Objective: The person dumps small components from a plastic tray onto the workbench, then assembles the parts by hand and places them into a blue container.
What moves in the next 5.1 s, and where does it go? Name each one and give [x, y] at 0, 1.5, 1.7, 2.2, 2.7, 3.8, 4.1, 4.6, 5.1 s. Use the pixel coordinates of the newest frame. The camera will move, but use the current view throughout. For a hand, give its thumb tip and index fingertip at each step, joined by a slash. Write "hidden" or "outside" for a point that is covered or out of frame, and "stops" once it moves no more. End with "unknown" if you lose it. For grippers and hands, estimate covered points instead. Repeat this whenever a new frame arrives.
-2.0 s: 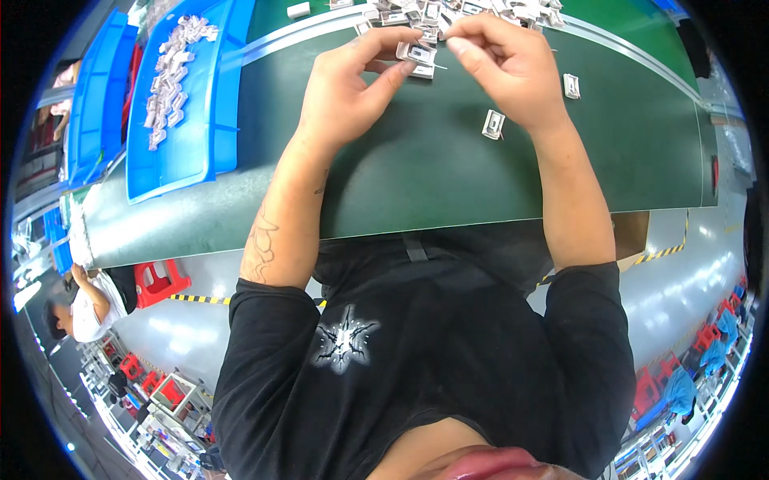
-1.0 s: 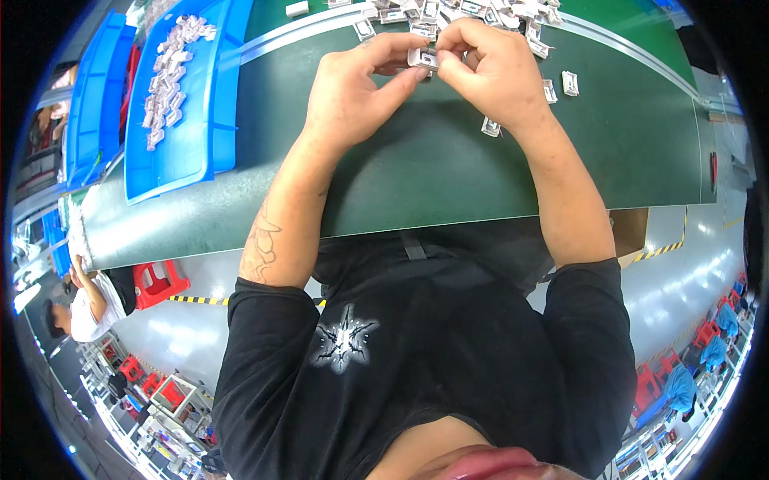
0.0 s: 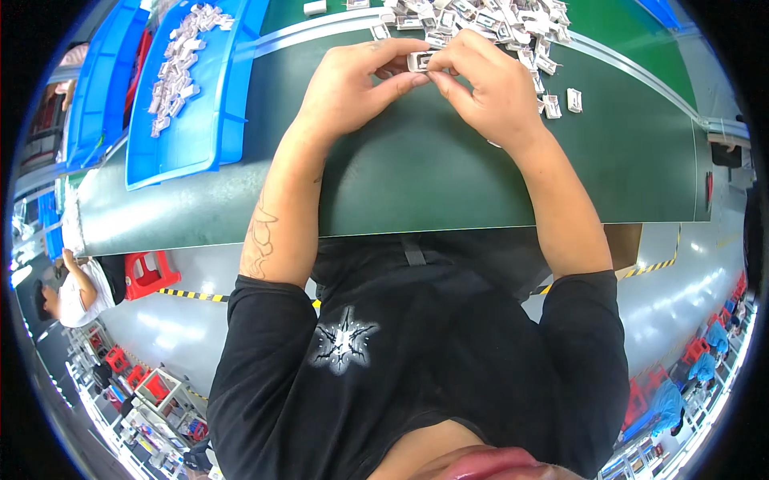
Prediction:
left hand: [419, 84]/[428, 46] [428, 85]/[436, 53] [434, 87]/[435, 59] [422, 66]/[419, 32] [381, 44]/[374, 9] [426, 86]/[438, 20] [439, 76]/[440, 48] [441, 84]/[445, 50] [447, 86]/[441, 53]
right hand: [436, 79]/[436, 71] [449, 72]/[452, 66] [451, 72]/[454, 68] [465, 61]/[467, 62] [495, 38]/[495, 39] [450, 90]/[451, 76] [455, 75]/[462, 66] stops

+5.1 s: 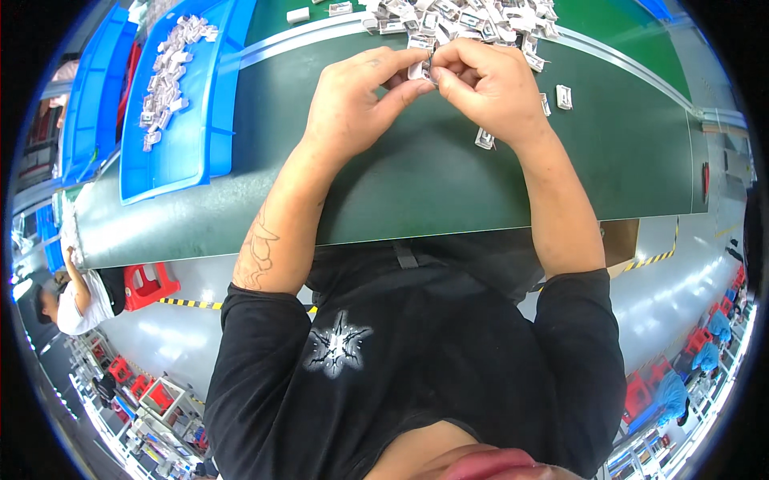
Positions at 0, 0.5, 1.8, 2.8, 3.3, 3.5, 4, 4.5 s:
small white plastic housing: hidden hidden [486, 89] [420, 66] [417, 70] [416, 73] [416, 57] [411, 52]
left hand: [430, 90]/[423, 57] [427, 85]/[421, 55] [385, 47]/[377, 26] [426, 91]/[429, 38] [416, 88]/[430, 45] [413, 86]/[431, 49] [419, 78]/[419, 42] [411, 73]/[410, 37]
right hand: [439, 75]/[441, 70] [440, 70]/[442, 67] [493, 85]/[499, 82] [442, 63]/[441, 65] [437, 87]/[433, 78] [435, 90]/[436, 81] [439, 78]/[447, 66] [434, 65]/[442, 60]

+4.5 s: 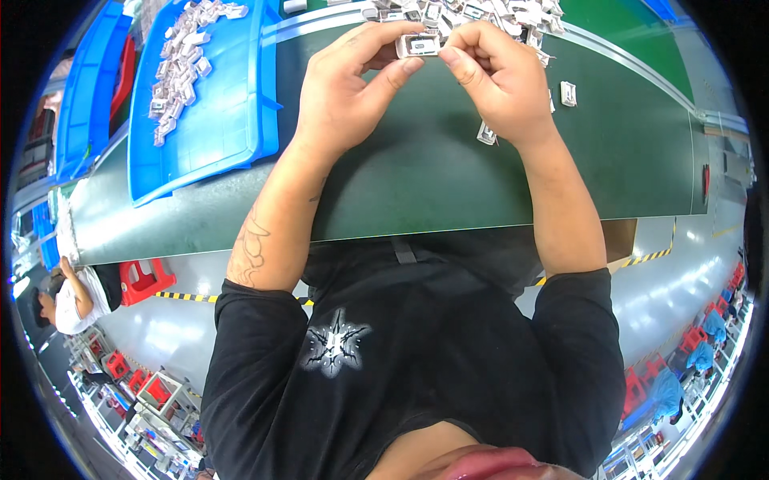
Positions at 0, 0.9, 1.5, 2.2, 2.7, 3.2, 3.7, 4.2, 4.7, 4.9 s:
small white plastic housing: [419, 46] [426, 63] [128, 47] hidden hidden hidden hidden hidden hidden hidden
small white plastic housing: hidden hidden hidden hidden hidden hidden hidden [459, 46] [409, 65] [420, 61]
left hand: [419, 67]/[419, 30] [421, 78]/[427, 48] [191, 37]/outside [402, 53]/[420, 42] [426, 85]/[424, 53] [407, 70]/[397, 35] [405, 74]/[397, 35] [349, 39]/[367, 22] [381, 47]/[423, 45] [408, 68]/[419, 41]
right hand: [442, 60]/[450, 55] [444, 65]/[449, 59] [481, 32]/[482, 28] [465, 48]/[462, 31] [440, 72]/[444, 64] [435, 77]/[432, 64] [445, 71]/[451, 65] [466, 56]/[466, 48] [445, 76]/[443, 61] [446, 73]/[447, 60]

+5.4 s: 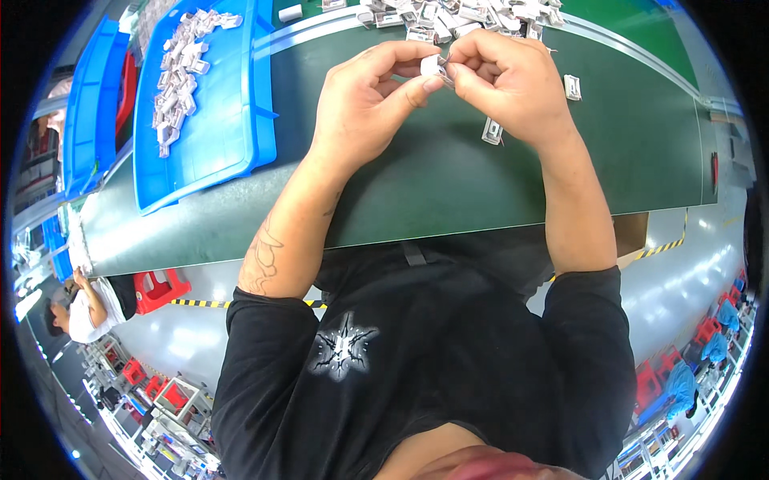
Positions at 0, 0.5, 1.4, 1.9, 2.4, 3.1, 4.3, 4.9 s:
small white plastic housing: [436, 70] [426, 47] [423, 67] [377, 53] [340, 39] hidden hidden hidden
small white plastic housing: [493, 131] [493, 131] [493, 131] [493, 131] [493, 131] [493, 131] [442, 70] [431, 48]
left hand: [440, 85]/[433, 56] [419, 68]/[411, 33] [415, 85]/[414, 51] [350, 65]/[352, 42] [323, 50]/[322, 30] [461, 101]/[465, 77] [443, 90]/[447, 59] [425, 64]/[422, 30]
right hand: [455, 75]/[458, 68] [471, 40]/[464, 42] [431, 97]/[434, 81] [421, 68]/[432, 63] [418, 65]/[425, 58] [525, 141]/[511, 119] [460, 73]/[465, 73] [490, 35]/[490, 26]

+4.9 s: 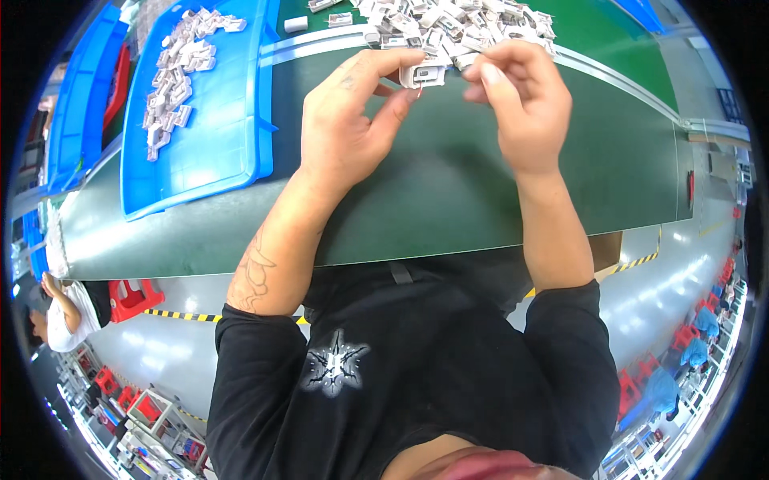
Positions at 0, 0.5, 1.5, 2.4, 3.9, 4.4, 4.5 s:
small white plastic housing: [423, 76] [428, 93] [223, 55] stops
small white plastic housing: [419, 60] [419, 60] [419, 60] [401, 79] hidden hidden hidden
left hand: [416, 92]/[416, 59] [414, 110]/[431, 75] [390, 77]/[391, 59] [411, 96]/[404, 62] [292, 42]/[313, 14] [403, 79]/[410, 71] [404, 81]/[410, 73]
right hand: [482, 67]/[483, 58] [441, 116]/[446, 105] [427, 78]/[431, 68] [422, 99]/[413, 83] [461, 66]/[466, 60] [449, 68]/[448, 61] [447, 67]/[445, 58]

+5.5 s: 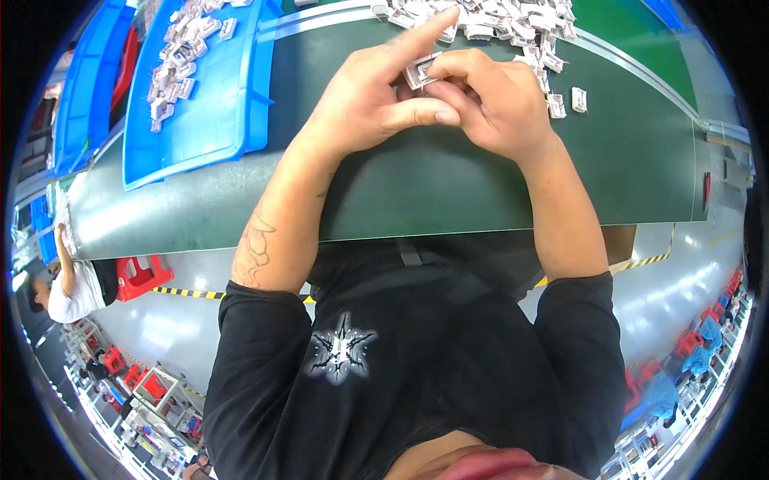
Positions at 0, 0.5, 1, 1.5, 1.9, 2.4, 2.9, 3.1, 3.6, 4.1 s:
small white plastic housing: [422, 72] [424, 68] [430, 54] [435, 61] [167, 24] hidden hidden hidden hidden hidden
small white plastic housing: hidden [448, 28] [448, 28] [448, 28] [448, 28] [440, 39] [434, 58] [436, 66] [437, 72] [436, 53]
left hand: [454, 120]/[450, 24] [439, 97]/[430, 54] [432, 78]/[431, 43] [443, 86]/[434, 47] [262, 5]/outside [424, 58]/[413, 11] [436, 80]/[441, 40] [436, 88]/[445, 49] [434, 96]/[450, 54] [422, 71]/[436, 24]
right hand: [431, 91]/[434, 76] [445, 92]/[445, 78] [460, 68]/[459, 65] [454, 48]/[458, 53] [473, 27]/[475, 28] [438, 62]/[445, 52] [445, 85]/[447, 69] [446, 92]/[452, 80] [450, 95]/[457, 86] [499, 44]/[496, 38]

